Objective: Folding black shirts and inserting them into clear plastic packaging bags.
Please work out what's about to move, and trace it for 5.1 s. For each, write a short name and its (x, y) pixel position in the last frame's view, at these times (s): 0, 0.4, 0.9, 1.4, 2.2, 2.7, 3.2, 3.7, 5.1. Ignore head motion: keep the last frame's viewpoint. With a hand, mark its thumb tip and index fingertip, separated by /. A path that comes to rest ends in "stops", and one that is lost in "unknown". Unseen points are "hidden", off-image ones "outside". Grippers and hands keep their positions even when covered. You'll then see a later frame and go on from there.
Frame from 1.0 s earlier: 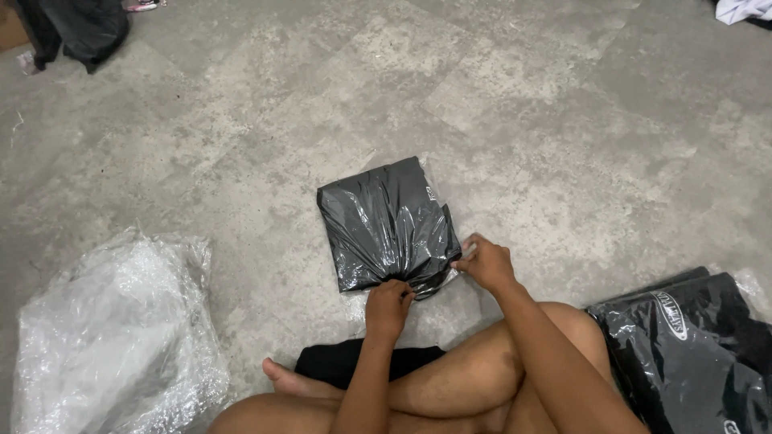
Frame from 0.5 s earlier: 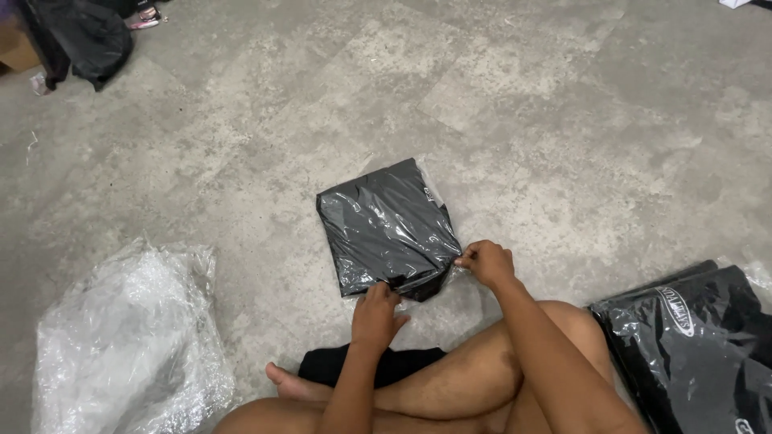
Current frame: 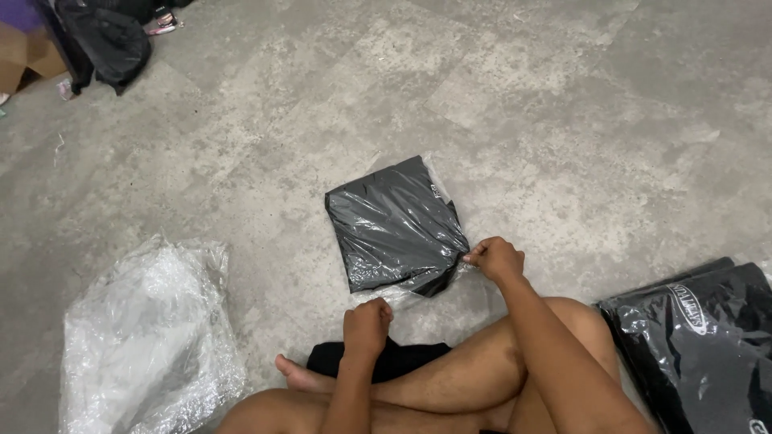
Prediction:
left hand: (387, 319)/(389, 318) (380, 306)/(379, 311) (376, 299)/(376, 302) (373, 299)/(371, 302) (377, 304)/(377, 305) (369, 302)/(368, 302) (359, 299)/(357, 298) (362, 299)/(360, 299) (403, 256)/(410, 243)
right hand: (468, 260)/(472, 262) (469, 262)/(473, 264) (468, 264)/(471, 266) (468, 267)/(472, 268) (481, 260)/(482, 261) (477, 263)/(478, 262) (472, 258)/(474, 256) (460, 237)/(464, 242) (469, 241)/(448, 237)

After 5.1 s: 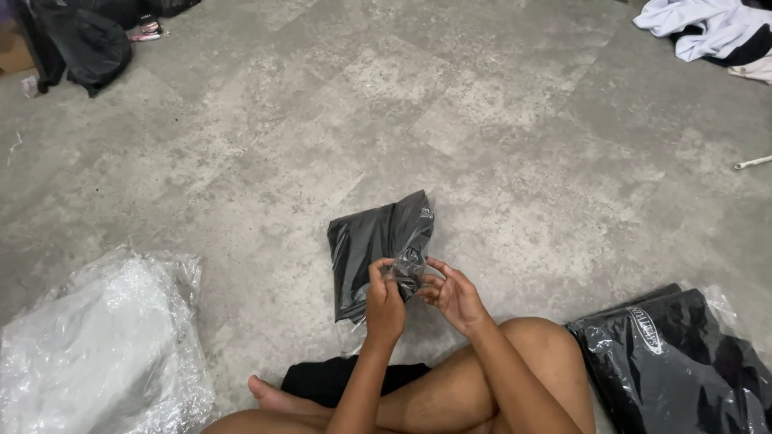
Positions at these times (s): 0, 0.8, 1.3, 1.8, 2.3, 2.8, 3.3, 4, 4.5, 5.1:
folded black shirt in clear plastic bag: (379, 251) (387, 231) (392, 255) (390, 289) (397, 274) (389, 294) (408, 294) (411, 309) (408, 301) (403, 301)
left hand: (389, 276)/(395, 264) (320, 259)/(338, 251) (337, 292)/(286, 308) (305, 289)/(296, 289) (310, 306)/(287, 305) (340, 279)/(320, 270) (368, 247)/(352, 233) (363, 258)/(363, 268) (355, 262)/(354, 269) (357, 286)/(353, 278)
right hand: (451, 265)/(430, 260) (459, 253)/(443, 262) (433, 278)/(442, 279) (405, 337)/(408, 339) (410, 299)/(440, 266) (398, 305)/(399, 300) (398, 230)/(404, 213) (443, 260)/(438, 247) (428, 250)/(433, 246) (423, 262)/(427, 242)

